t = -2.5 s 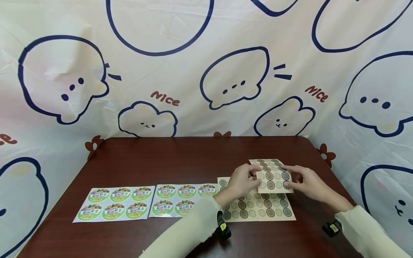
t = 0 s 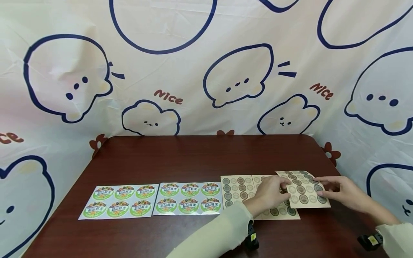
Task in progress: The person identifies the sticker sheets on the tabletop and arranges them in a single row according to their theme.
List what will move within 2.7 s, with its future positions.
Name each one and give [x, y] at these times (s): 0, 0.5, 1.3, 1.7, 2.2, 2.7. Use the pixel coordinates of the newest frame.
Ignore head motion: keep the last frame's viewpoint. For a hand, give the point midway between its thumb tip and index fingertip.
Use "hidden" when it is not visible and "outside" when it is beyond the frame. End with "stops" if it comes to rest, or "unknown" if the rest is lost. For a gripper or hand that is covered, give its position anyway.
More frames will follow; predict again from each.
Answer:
beige sheet of round brown stickers: [304, 189] [308, 191] [311, 194] stops
left hand: [287, 189] [292, 193] [295, 198] [296, 203] [295, 206] [295, 207]
right hand: [312, 185] [316, 188] [318, 193] [317, 196] [316, 198] [316, 200]

